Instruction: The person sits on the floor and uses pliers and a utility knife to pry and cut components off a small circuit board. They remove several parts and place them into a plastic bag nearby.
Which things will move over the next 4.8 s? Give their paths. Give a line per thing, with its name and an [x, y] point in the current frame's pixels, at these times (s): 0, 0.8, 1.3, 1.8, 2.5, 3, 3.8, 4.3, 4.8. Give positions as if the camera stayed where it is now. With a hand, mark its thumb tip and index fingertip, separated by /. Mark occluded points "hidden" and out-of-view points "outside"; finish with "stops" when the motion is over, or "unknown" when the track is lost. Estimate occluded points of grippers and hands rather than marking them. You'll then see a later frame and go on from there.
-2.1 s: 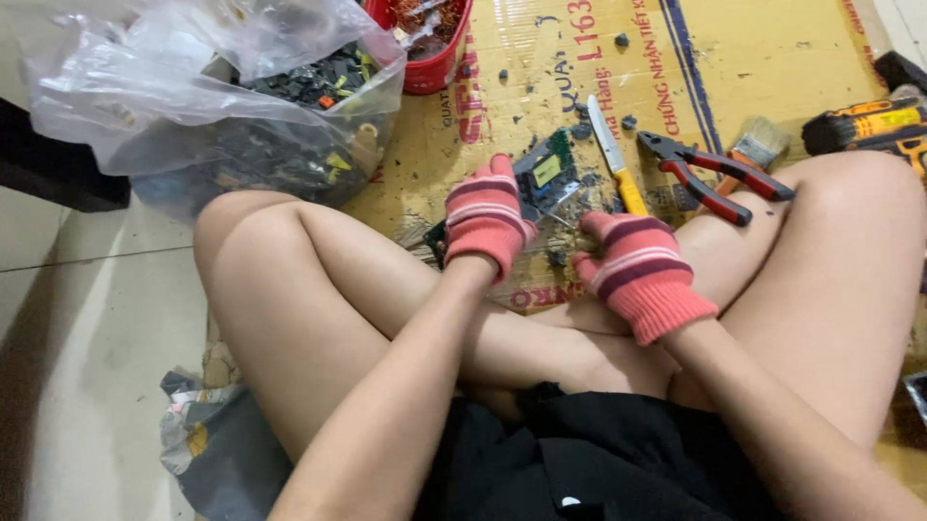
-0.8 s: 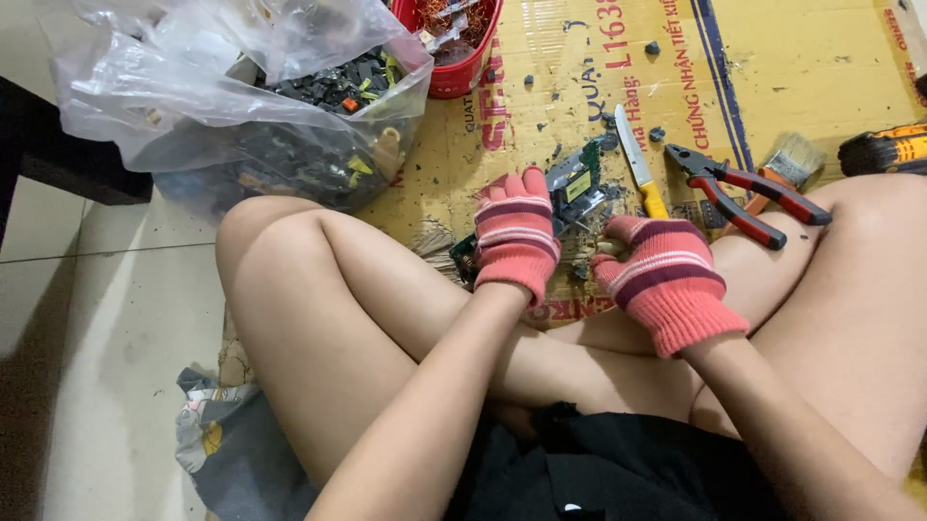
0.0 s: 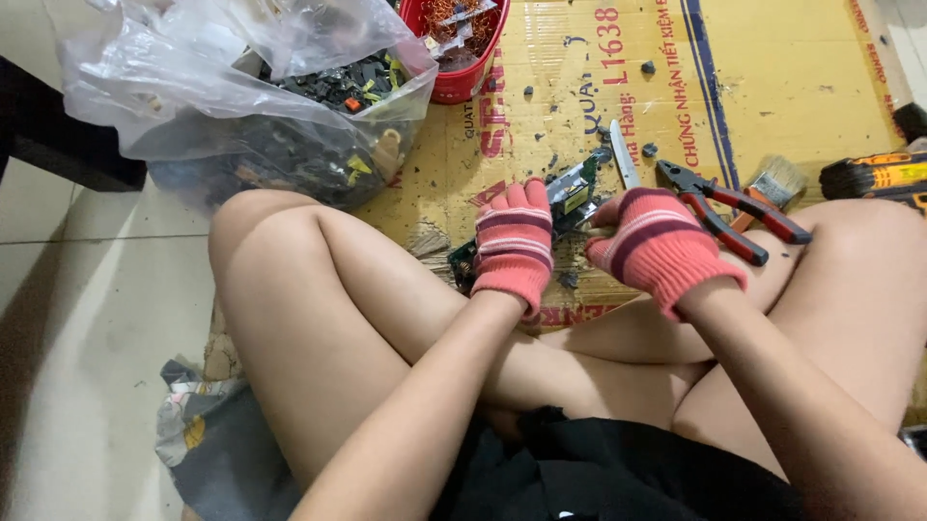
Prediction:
screwdriver with beige wrapped handle: [598, 223] [617, 224] [610, 259] [601, 244] [591, 236] [613, 245] [591, 231] [613, 245] [614, 248]
left hand: [531, 228]/[530, 186] [543, 242]/[532, 176] [534, 240]/[528, 179] [532, 235]/[534, 179] [539, 238]/[534, 176] [535, 238]/[534, 178] [533, 236]/[537, 177] [544, 238]/[538, 172] [544, 241]/[532, 173]
right hand: [599, 244]/[591, 225] [606, 240]/[617, 229] [605, 272]/[604, 254] [601, 256]/[598, 237] [588, 245]/[595, 228] [608, 256]/[611, 237] [595, 243]/[591, 229] [614, 259]/[613, 238] [616, 259]/[611, 241]

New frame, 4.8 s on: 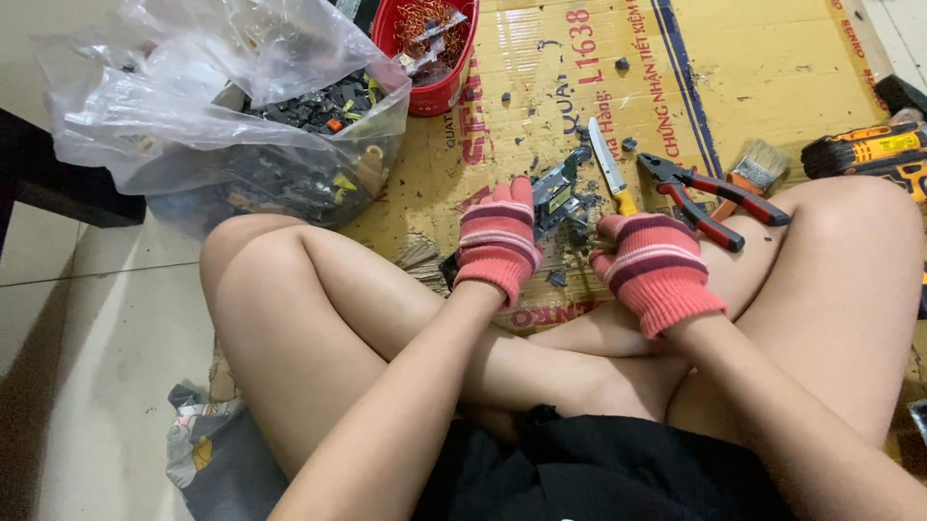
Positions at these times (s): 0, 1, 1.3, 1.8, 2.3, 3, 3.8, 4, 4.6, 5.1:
small green circuit board: [553, 198] [551, 199] [542, 189] [516, 188] [485, 108] [507, 182] [520, 187] stops
screwdriver with beige wrapped handle: [600, 246] [588, 230] [586, 212] [575, 192] [584, 181] [549, 208] [570, 236] [569, 238] [564, 241] [557, 243]
left hand: [533, 244]/[515, 179] [529, 237]/[507, 171] [522, 234]/[496, 173] [498, 236]/[477, 178] [458, 127]/[465, 104] [502, 236]/[472, 180] [518, 233]/[486, 188] [516, 237]/[486, 192] [518, 241]/[487, 196] [516, 246]/[486, 196]
right hand: [602, 257]/[598, 239] [589, 237]/[592, 219] [578, 222]/[583, 206] [571, 196]/[580, 189] [582, 187]/[589, 179] [552, 230]/[551, 205] [579, 257]/[579, 234] [582, 251]/[578, 234] [567, 253]/[564, 240] [561, 256]/[562, 246]

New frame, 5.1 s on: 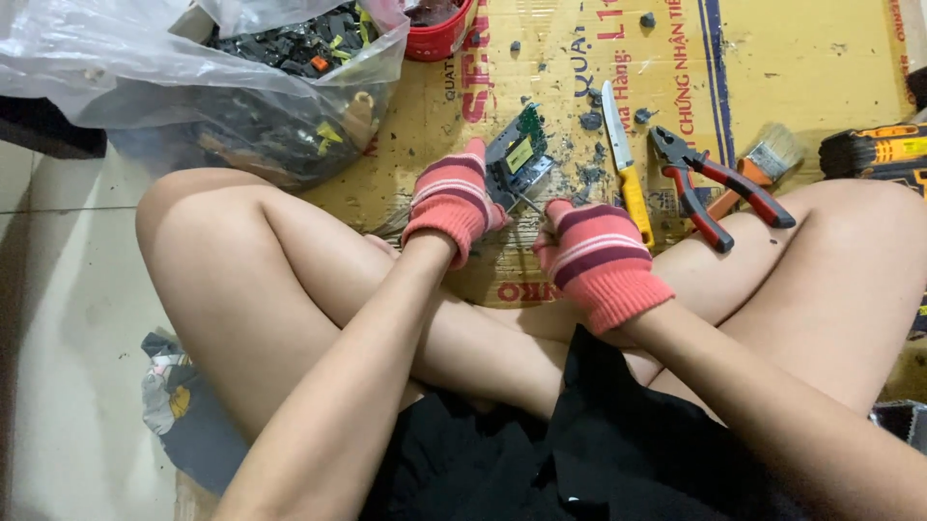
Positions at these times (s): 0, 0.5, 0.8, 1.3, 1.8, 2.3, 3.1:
screwdriver with beige wrapped handle: [547, 220] [539, 209] [589, 203] [578, 218] [578, 218] [583, 199] [570, 211]
right hand: [551, 237]/[553, 224] [534, 230]/[546, 216] [581, 223]/[589, 203] [730, 241]/[749, 204] [731, 225]/[729, 211] [575, 227]/[599, 205] [575, 223]/[578, 206]

